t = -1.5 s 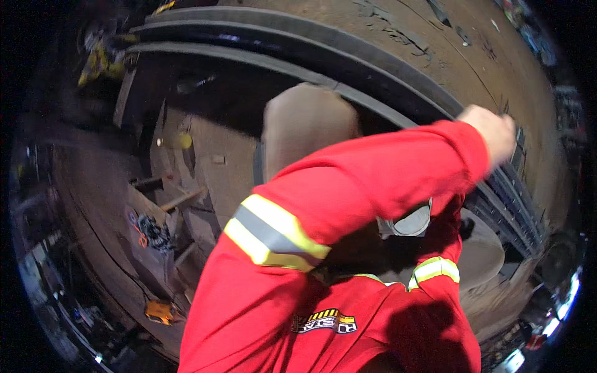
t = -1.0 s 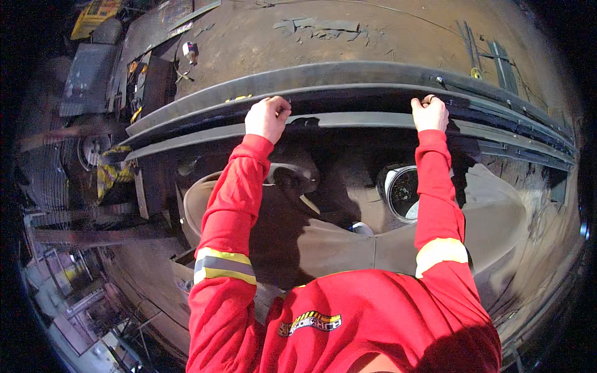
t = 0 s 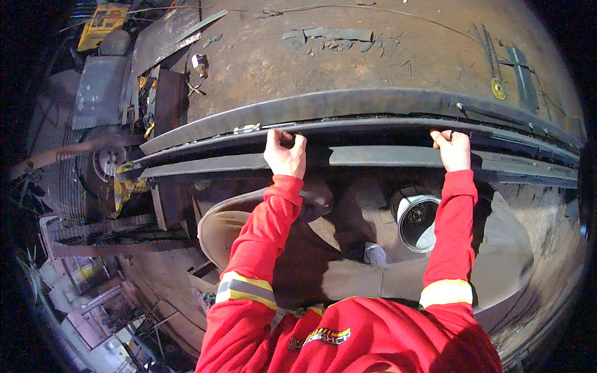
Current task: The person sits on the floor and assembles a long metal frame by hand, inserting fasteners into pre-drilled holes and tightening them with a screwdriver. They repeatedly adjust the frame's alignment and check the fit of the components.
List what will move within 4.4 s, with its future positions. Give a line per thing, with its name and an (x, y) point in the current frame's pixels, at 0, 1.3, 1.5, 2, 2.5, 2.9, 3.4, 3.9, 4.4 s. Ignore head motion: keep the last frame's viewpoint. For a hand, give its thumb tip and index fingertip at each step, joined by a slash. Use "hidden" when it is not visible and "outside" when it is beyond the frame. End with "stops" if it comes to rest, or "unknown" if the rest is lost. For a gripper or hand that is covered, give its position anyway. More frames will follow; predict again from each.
left hand: (298, 134)/(288, 139) (273, 133)/(274, 116) (255, 127)/(254, 113) (189, 143)/(189, 134) (111, 254)/(116, 238) (264, 264)/(264, 262) (302, 276)/(302, 275) (309, 272)/(309, 270) (298, 298)/(298, 298)
right hand: (433, 132)/(437, 145) (333, 177)/(334, 162) (335, 171)/(341, 166) (358, 145)/(362, 138) (351, 145)/(358, 140) (309, 131)/(315, 124) (309, 125)/(323, 111) (316, 111)/(332, 99) (308, 124)/(329, 114)

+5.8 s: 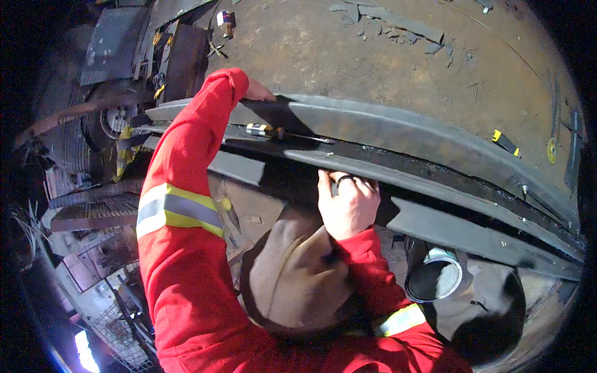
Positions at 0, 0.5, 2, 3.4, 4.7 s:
left hand: (272, 104)/(271, 111) (341, 117)/(335, 124) (304, 143)/(307, 149) (316, 147)/(313, 152) (325, 157)/(319, 143)
right hand: (324, 173)/(333, 179) (324, 189)/(327, 180) (307, 160)/(311, 155) (314, 150)/(319, 144) (339, 155)/(343, 150)

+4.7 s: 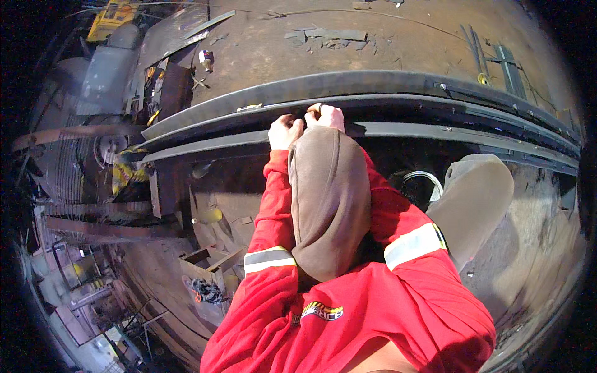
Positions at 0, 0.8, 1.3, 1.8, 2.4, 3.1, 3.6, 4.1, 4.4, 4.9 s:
left hand: (298, 121)/(291, 117) (299, 113)/(293, 115) (299, 115)/(294, 117) (304, 112)/(295, 116) stops
right hand: (307, 112)/(309, 111) (307, 113)/(308, 109) (312, 111)/(300, 105) (312, 109)/(298, 105) (319, 106)/(302, 101) (319, 104)/(303, 99) (315, 107)/(300, 102) stops

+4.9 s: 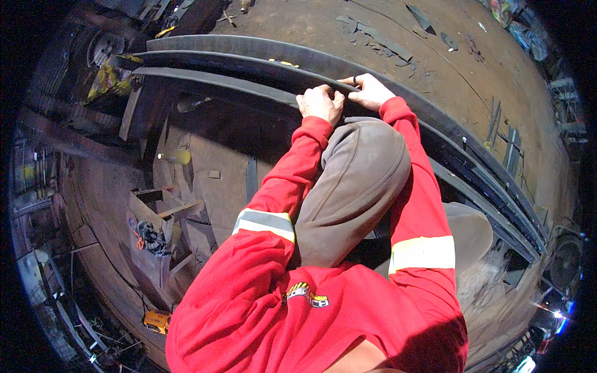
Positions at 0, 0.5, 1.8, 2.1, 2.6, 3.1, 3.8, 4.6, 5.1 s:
left hand: (340, 93)/(330, 94) (342, 94)/(332, 92) (319, 85)/(311, 81) (304, 82)/(297, 81) (285, 85)/(279, 85) (312, 89)/(304, 90) (366, 60)/(354, 60) (422, 131)/(412, 132) (428, 133)/(410, 132)
right hand: (350, 96)/(336, 84) (352, 97)/(338, 86) (337, 88)/(325, 73) (396, 99)/(385, 80) (367, 224)/(366, 215) (361, 217)/(363, 210) (422, 176)/(433, 183) (427, 141)/(427, 140) (425, 146)/(425, 143)

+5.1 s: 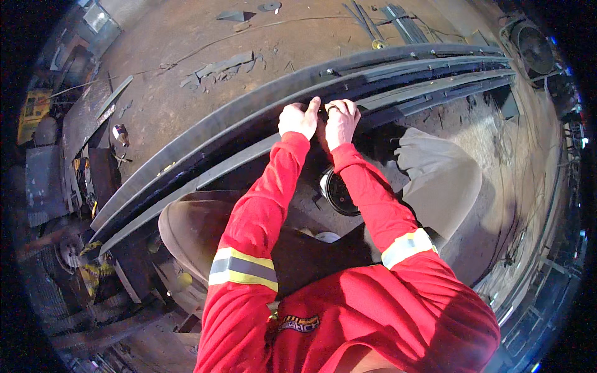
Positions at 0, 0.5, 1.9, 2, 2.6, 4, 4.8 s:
left hand: (316, 100)/(304, 113) (318, 104)/(307, 114) (321, 105)/(313, 120) stops
right hand: (325, 112)/(325, 108) (330, 113)/(330, 108) (322, 125)/(331, 118) stops

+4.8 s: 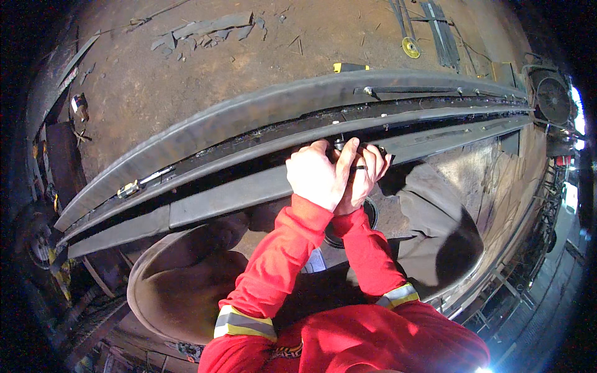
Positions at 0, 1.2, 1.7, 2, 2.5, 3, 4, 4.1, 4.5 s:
small metal bolt: (340, 143) (340, 143) (342, 132) hidden hidden hidden hidden hidden (346, 127)
left hand: (351, 144)/(329, 160) (351, 149)/(328, 157) (346, 139)/(332, 155) (346, 129)/(327, 141) (350, 133)/(319, 132) (251, 209)/(235, 199) (214, 337)/(184, 332) (206, 342)/(178, 335) (198, 347)/(157, 342)
right hand: (339, 157)/(351, 152) (334, 157)/(346, 152) (337, 144)/(346, 144) (339, 144)/(354, 140) (339, 142)/(347, 134) (335, 128)/(336, 138) (339, 125)/(350, 132) (339, 124)/(347, 130) (334, 127)/(356, 123)

